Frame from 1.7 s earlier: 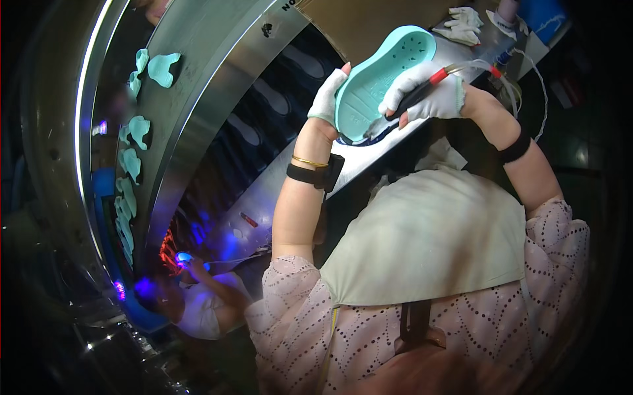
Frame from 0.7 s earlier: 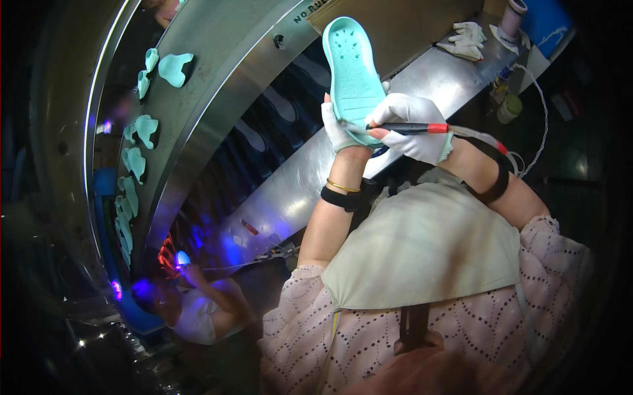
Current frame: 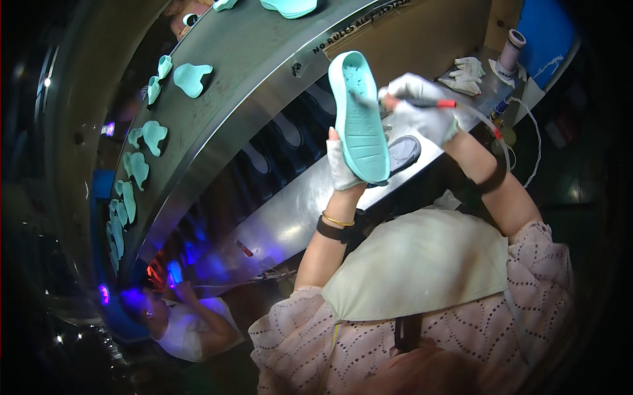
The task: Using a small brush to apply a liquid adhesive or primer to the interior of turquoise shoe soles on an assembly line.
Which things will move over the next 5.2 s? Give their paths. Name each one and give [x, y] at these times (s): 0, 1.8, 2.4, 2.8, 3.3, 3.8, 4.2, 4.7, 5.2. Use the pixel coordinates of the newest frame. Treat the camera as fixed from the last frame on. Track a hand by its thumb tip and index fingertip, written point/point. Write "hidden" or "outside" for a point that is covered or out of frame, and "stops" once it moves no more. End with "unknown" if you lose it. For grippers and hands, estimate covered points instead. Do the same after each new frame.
black and red glue brush with tube: [410, 101] [421, 84] [386, 85] [403, 93] [362, 121] [341, 139] [362, 173] [393, 172] [390, 187]
turquoise shoe sole: [360, 118] [196, 76] [196, 76] [196, 76] [196, 76] [196, 76] hidden hidden hidden
turquoise shoe sole: [191, 78] [191, 78] [165, 150] [308, 216] [344, 189] [342, 184] [341, 187] [343, 175] [310, 162]
left hand: [329, 129]/[366, 113] [213, 63]/[204, 64] [149, 167]/[153, 152] [259, 154]/[272, 160] [299, 165]/[329, 142] [292, 165]/[327, 142] [292, 160]/[330, 142] [315, 178]/[354, 158] [278, 176]/[323, 133]
right hand: [390, 104]/[390, 100] [418, 86]/[410, 72] [390, 87]/[380, 73] [403, 93]/[394, 84] [351, 127]/[346, 112] [329, 149]/[324, 136] [349, 178]/[342, 168] [380, 181]/[377, 174] [369, 193]/[371, 190]

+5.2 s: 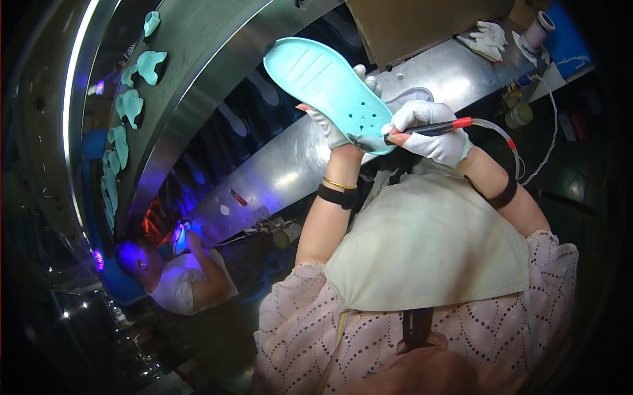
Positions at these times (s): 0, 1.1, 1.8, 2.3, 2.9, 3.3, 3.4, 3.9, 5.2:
black and red glue brush with tube: [420, 130] [416, 123] [427, 85] [417, 94] [412, 134] [418, 129] [428, 107] [414, 138] [410, 143]
turquoise shoe sole: [331, 94] [364, 97] [344, 112] [382, 118] [355, 103] [351, 103] [361, 89] [355, 70] [361, 75]
left hand: [291, 109]/[345, 67] [342, 65]/[370, 75] [295, 88]/[341, 78] [338, 92]/[377, 82] [306, 94]/[347, 70] [301, 95]/[348, 72] [309, 102]/[360, 78] [309, 91]/[363, 64] [309, 79]/[365, 66]
right hand: [397, 134]/[399, 131] [406, 137]/[407, 132] [416, 92]/[415, 80] [393, 96]/[394, 90] [395, 138]/[392, 129] [397, 131]/[397, 128] [407, 111]/[407, 107] [394, 142]/[395, 135] [386, 144]/[388, 143]

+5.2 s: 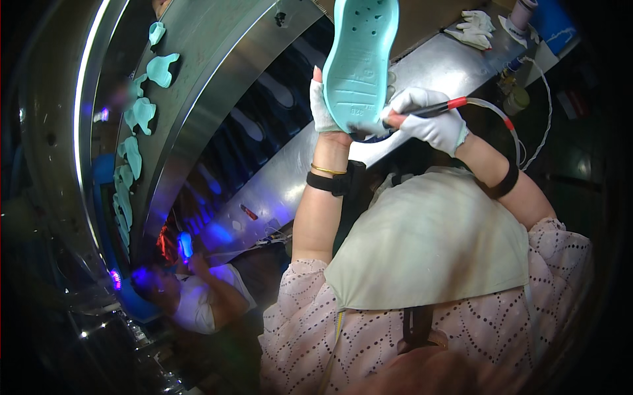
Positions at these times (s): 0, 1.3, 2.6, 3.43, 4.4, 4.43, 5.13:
black and red glue brush with tube: [413, 114] [399, 119] [390, 67] [344, 90] [400, 77] [403, 74] [350, 110]
turquoise shoe sole: [360, 61] [352, 82] [330, 93] [267, 73] [201, 42] stops
turquoise shoe sole: [161, 68] [161, 68] [161, 68] [161, 68] [172, 88] [167, 95] [333, 180]
left hand: [313, 68]/[362, 53] [320, 86]/[362, 73] [299, 105]/[341, 88] [235, 97]/[274, 61] [186, 110]/[179, 109] [183, 117]/[173, 116] [267, 146]/[307, 117]
right hand: [391, 117]/[393, 117] [382, 123]/[382, 125] [375, 83]/[373, 70] [330, 97]/[319, 90] [394, 81]/[386, 67] [397, 78]/[388, 64] [339, 117]/[335, 107]

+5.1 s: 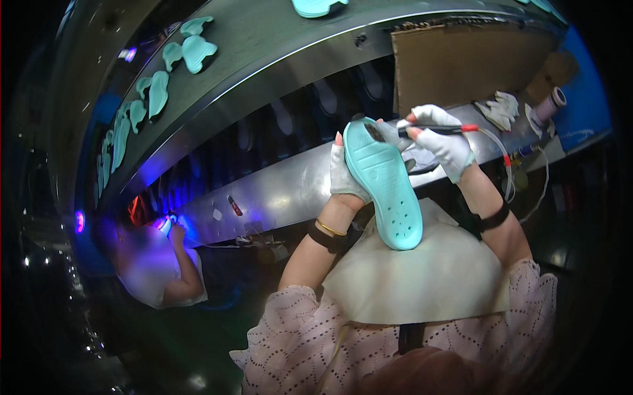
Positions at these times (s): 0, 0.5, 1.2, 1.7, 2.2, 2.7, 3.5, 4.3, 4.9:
black and red glue brush with tube: [423, 128] [419, 139] [430, 184] [433, 180] [427, 187] [425, 189] [451, 153] [426, 152] [427, 176]
turquoise shoe sole: [384, 184] [390, 171] [388, 175] [360, 139] [385, 139] [388, 146] [348, 125] [395, 159] [374, 146]
left hand: [335, 129]/[380, 120] [343, 122]/[382, 115] [356, 161]/[398, 162] [321, 145]/[374, 117] [345, 125]/[408, 129] [381, 117]/[397, 127] [290, 108]/[339, 91] [363, 136]/[397, 133] [343, 131]/[378, 120]
right hand: [413, 131]/[411, 121] [405, 140]/[405, 130] [418, 188]/[416, 182] [415, 180]/[416, 174] [410, 203]/[413, 189] [411, 201]/[415, 196] [441, 160]/[442, 148] [410, 154]/[410, 146] [410, 185]/[409, 178]

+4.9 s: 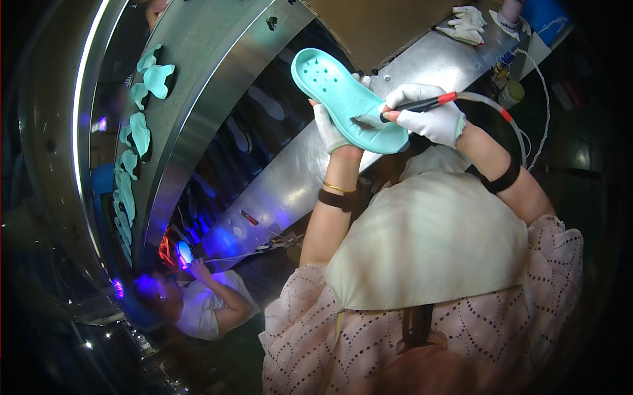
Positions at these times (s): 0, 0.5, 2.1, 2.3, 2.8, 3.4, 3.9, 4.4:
black and red glue brush with tube: [408, 108] [416, 103] [393, 124] [398, 111] [404, 91] [393, 125] [399, 83] [382, 52]
turquoise shoe sole: [347, 102] [354, 74] [377, 84] [379, 86] [370, 93] [344, 79] [350, 87] [347, 91]
left hand: [310, 99]/[339, 75] [317, 99]/[358, 70] [325, 78]/[348, 74] [337, 77]/[353, 73] [343, 78]/[360, 76] [305, 91]/[350, 74] [308, 110]/[345, 84] [305, 111]/[349, 88]
right hand: [394, 123]/[390, 118] [398, 110]/[396, 102] [384, 142]/[375, 129] [390, 136]/[378, 121] [403, 117]/[391, 105] [377, 132]/[376, 130] [371, 90]/[373, 86] [368, 56]/[369, 51]

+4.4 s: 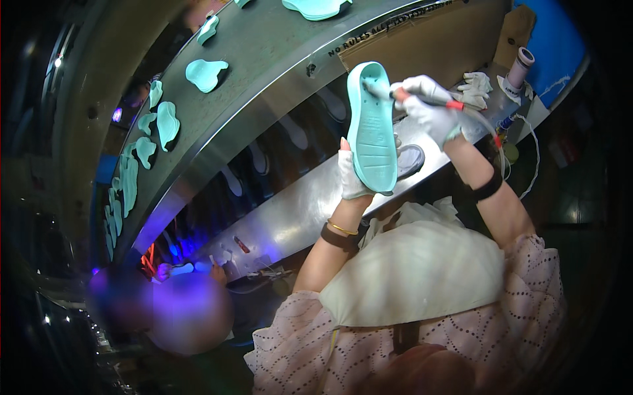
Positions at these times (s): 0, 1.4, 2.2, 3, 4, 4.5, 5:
black and red glue brush with tube: [415, 97] [437, 130] [463, 124] [418, 115] [433, 175] [435, 185] [434, 183]
turquoise shoe sole: [372, 128] [289, 21] [289, 21] [289, 21] [289, 21] hidden hidden
turquoise shoe sole: [205, 74] [205, 74] [223, 84] [399, 178] [396, 178] [381, 156] [366, 144]
left hand: [342, 136]/[381, 123] [230, 55]/[236, 50] [149, 137]/[151, 127] [344, 139]/[387, 123] [339, 154]/[389, 145] [338, 162]/[392, 139] [319, 143]/[381, 117]
right hand: [404, 98]/[405, 94] [422, 136]/[419, 123] [438, 128]/[437, 118] [407, 122]/[407, 107] [418, 184]/[413, 180] [421, 191]/[419, 183] [417, 187]/[418, 183]

